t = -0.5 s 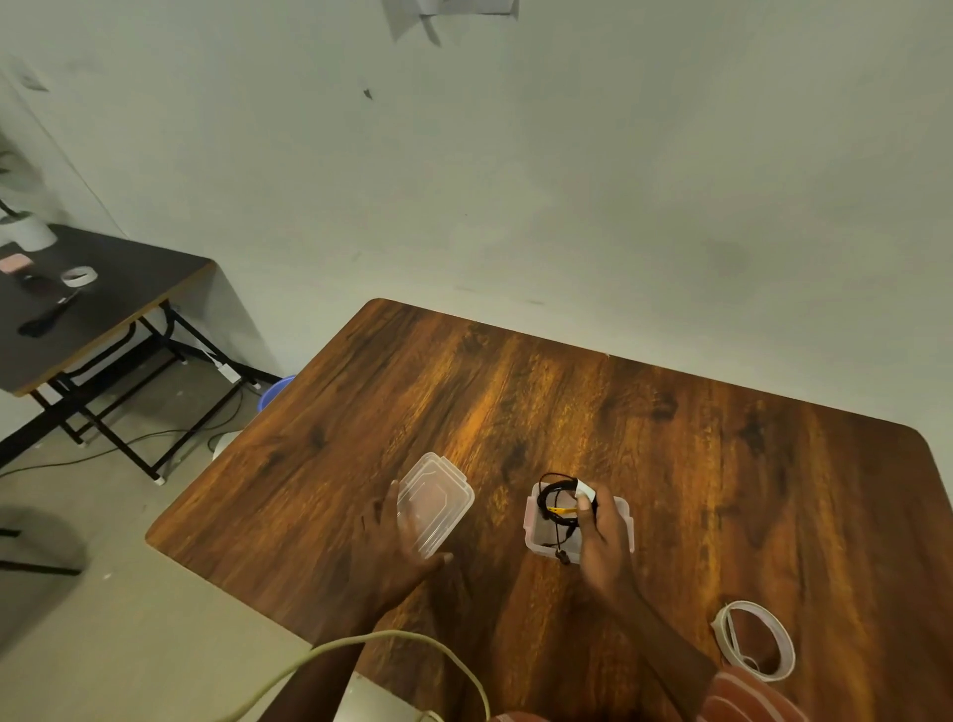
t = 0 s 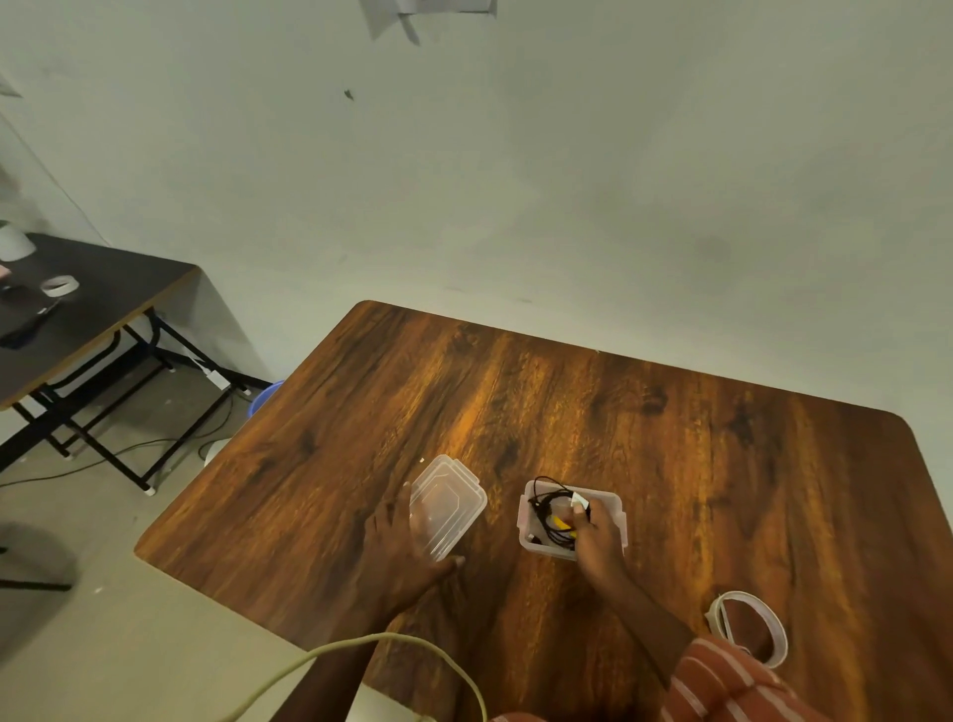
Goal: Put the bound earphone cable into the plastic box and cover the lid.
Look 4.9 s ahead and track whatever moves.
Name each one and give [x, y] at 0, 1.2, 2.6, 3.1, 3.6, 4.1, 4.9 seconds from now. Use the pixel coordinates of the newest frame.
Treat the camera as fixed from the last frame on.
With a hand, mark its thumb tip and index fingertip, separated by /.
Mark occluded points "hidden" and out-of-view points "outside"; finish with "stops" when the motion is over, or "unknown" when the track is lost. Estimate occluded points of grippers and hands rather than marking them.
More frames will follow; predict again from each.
coiled black earphone cable: [560, 514] [596, 520] stops
clear plastic box lid: [445, 506] [607, 457] [589, 510] stops
white tape roll: [749, 628] [749, 628] [749, 628] [760, 620] [610, 496] [585, 503] [575, 503]
small metal scissors: [725, 625] [725, 625] [725, 625] [725, 625] [725, 625] [736, 639] [725, 650]
left hand: [473, 550]/[415, 481] [582, 453]/[568, 433] [545, 501]/[527, 500] [508, 521]/[505, 524] [579, 488]/[578, 501] [563, 488]/[547, 504] [517, 501]/[521, 506]
right hand: [582, 505]/[574, 502] [663, 487]/[663, 492] [658, 552]/[671, 552] [741, 639]/[742, 603] [599, 535]/[591, 500] [721, 654]/[731, 620] [707, 631]/[712, 630]

